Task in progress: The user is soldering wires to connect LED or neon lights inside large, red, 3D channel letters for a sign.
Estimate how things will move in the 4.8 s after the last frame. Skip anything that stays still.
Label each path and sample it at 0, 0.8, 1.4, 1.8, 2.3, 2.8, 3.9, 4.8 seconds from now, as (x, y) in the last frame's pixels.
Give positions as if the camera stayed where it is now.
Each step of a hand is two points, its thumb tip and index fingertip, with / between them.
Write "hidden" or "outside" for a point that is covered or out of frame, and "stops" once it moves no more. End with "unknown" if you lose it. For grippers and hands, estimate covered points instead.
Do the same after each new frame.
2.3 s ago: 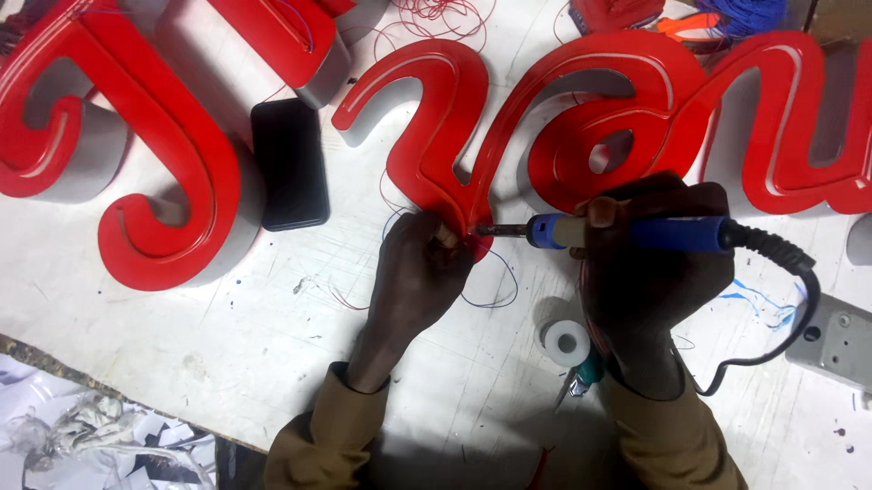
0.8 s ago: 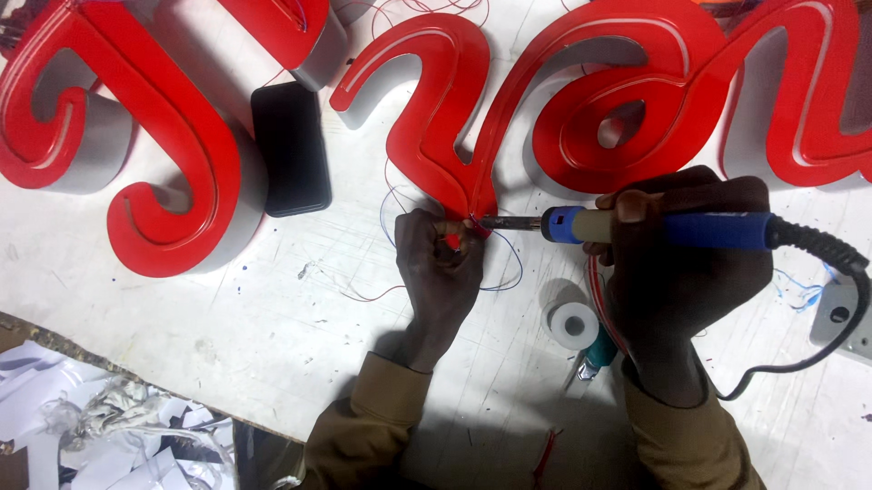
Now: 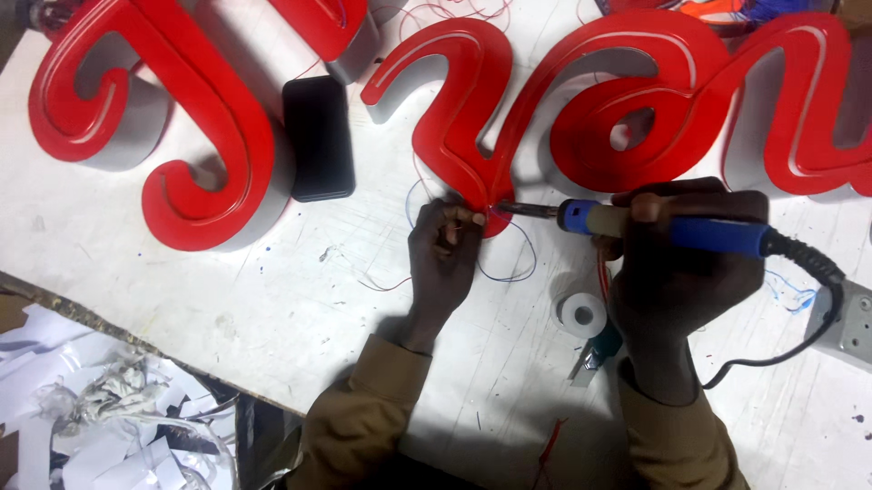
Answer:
blue soldering iron: (640, 225) (673, 237) (649, 219) (646, 213) (684, 217) (716, 229) (691, 230) (735, 242)
left hand: (480, 216)/(472, 225) (478, 196)/(477, 199) (492, 185)/(489, 188) (495, 182)/(496, 182) (491, 194)/(493, 186) (498, 190)/(485, 183) (486, 186)/(484, 193) (484, 192)/(486, 200)
right hand: (650, 185)/(670, 213) (699, 206)/(706, 220) (667, 185)/(672, 207) (671, 176)/(683, 199) (735, 180)/(709, 218) (763, 194)/(758, 220) (737, 197)/(737, 221) (791, 217)/(735, 238)

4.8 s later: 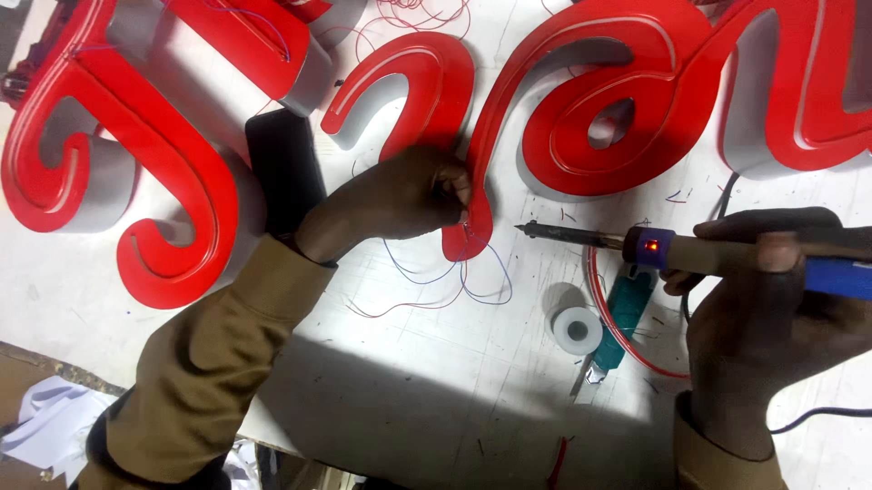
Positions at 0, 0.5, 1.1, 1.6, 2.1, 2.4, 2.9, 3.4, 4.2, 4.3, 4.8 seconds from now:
blue soldering iron: (722, 259) (730, 257) (731, 258) (738, 261) (761, 264) (833, 270) outside outside (717, 291) (685, 294) (632, 322)
short red wire piece: hidden hidden hidden hidden hidden hidden (667, 243) (495, 205) (454, 239) (451, 242) (463, 246)
left hand: (455, 214)/(457, 224) (465, 221)/(455, 225) (455, 225)/(451, 220) (456, 226)/(464, 226) (451, 209)/(452, 219) (475, 219)/(494, 205) (599, 231)/(663, 233) (495, 223)/(514, 210) (441, 249)/(442, 249) (437, 254)/(436, 263) (458, 262)/(453, 266)
right hand: (779, 234)/(724, 249) (793, 237)/(770, 244) (795, 238)/(756, 255) (798, 239)/(744, 256) (838, 246)/(793, 258) outside outside unknown

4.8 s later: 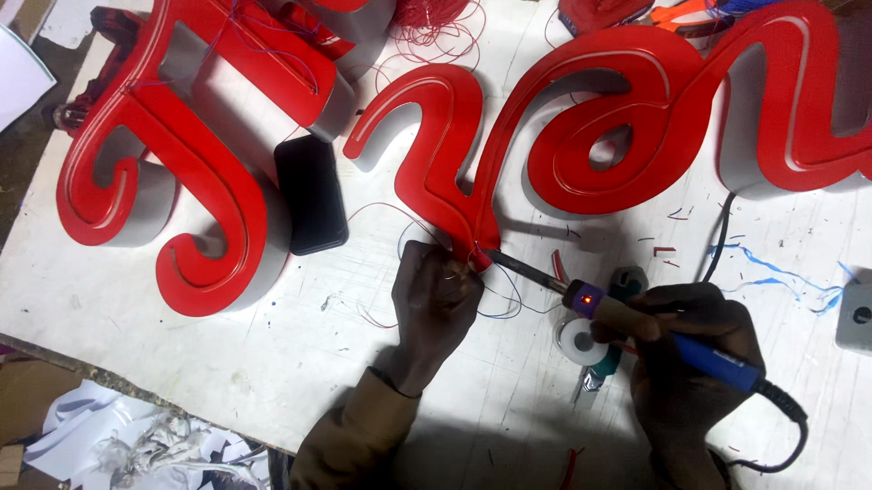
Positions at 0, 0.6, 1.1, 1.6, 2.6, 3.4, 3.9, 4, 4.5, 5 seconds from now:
blue soldering iron: (631, 323) (611, 336) (617, 335) (666, 325) (667, 323) (617, 344) (678, 330) (666, 293) (558, 226) (537, 226)
left hand: (467, 269)/(463, 272) (474, 269)/(463, 275) (468, 269)/(463, 274) (462, 237)/(468, 237) (444, 235)/(457, 247) (453, 235)/(461, 235) (467, 233)/(466, 231) (456, 235)/(470, 238) (456, 245)/(485, 252) (463, 252)/(474, 253)
right hand: (646, 318)/(670, 325) (611, 334)/(628, 339) (626, 328)/(625, 335) (685, 326)/(710, 335) (685, 328)/(711, 334) (628, 348)/(647, 350) (679, 358)/(676, 327) (633, 324)/(643, 290) (501, 264)/(505, 259) (499, 260)/(504, 259)

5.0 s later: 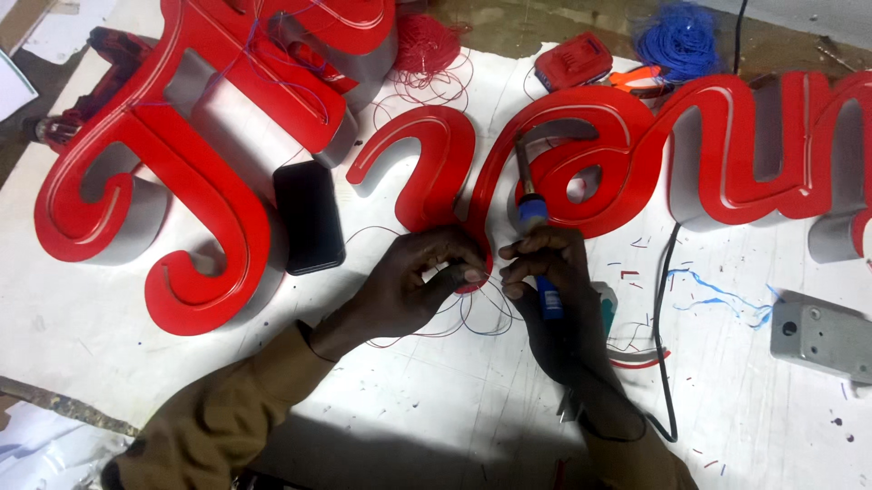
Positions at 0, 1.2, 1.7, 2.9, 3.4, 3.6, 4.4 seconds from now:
blue soldering iron: (538, 248) (570, 236) (618, 286) (629, 327) (600, 336) (597, 334) (620, 280)
short red wire piece: (482, 275) (484, 277) (461, 266) (475, 277) stops
left hand: (475, 270)/(486, 270) (482, 270)/(488, 269) (463, 266)/(449, 269) (470, 291)/(460, 304) (471, 291)/(462, 304) (470, 291)/(460, 303) (469, 289)/(461, 297)
right hand: (506, 277)/(509, 277) (511, 281)/(507, 285) (595, 339)/(592, 312) (633, 327)/(645, 323) (605, 330)/(617, 332) (598, 330)/(609, 332) (651, 256)/(640, 266)

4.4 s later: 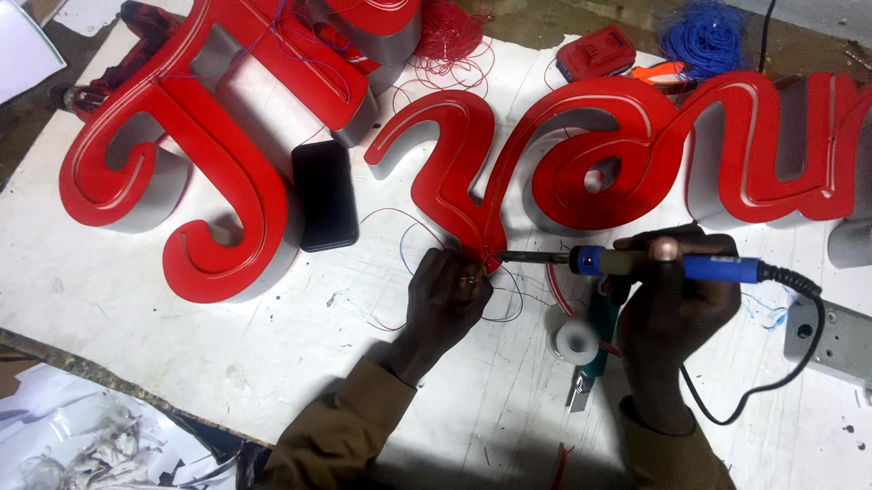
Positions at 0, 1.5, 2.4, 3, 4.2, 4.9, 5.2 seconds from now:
blue soldering iron: (634, 263) (579, 270) (574, 275) (585, 272) (632, 267) (625, 299) (618, 303)
right hand: (667, 237)/(655, 250) (573, 254)/(588, 257) (583, 258)/(594, 264) (592, 249)/(598, 256) (658, 236)/(648, 253) (638, 289)/(650, 298) (632, 298)/(645, 303)

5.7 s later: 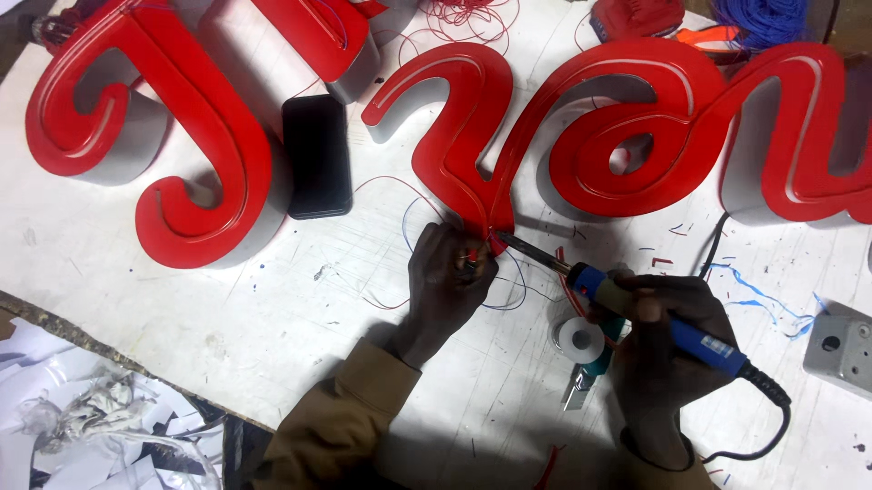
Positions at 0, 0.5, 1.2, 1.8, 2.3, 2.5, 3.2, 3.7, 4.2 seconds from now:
blue soldering iron: (627, 302) (657, 288) (633, 277) (633, 291) (629, 294) (617, 293) (604, 294) stops
left hand: (484, 252)/(479, 256) (488, 244)/(480, 245) (486, 253)/(470, 252) (482, 249)/(478, 252) (485, 250)/(477, 248) stops
right hand: (646, 298)/(639, 302) (692, 264)/(685, 279) (664, 244)/(669, 265) (674, 267)/(664, 287) (665, 274)/(658, 294) (651, 271)/(644, 293) (632, 277)/(634, 295) (624, 277)/(618, 288) (628, 275)/(626, 287)

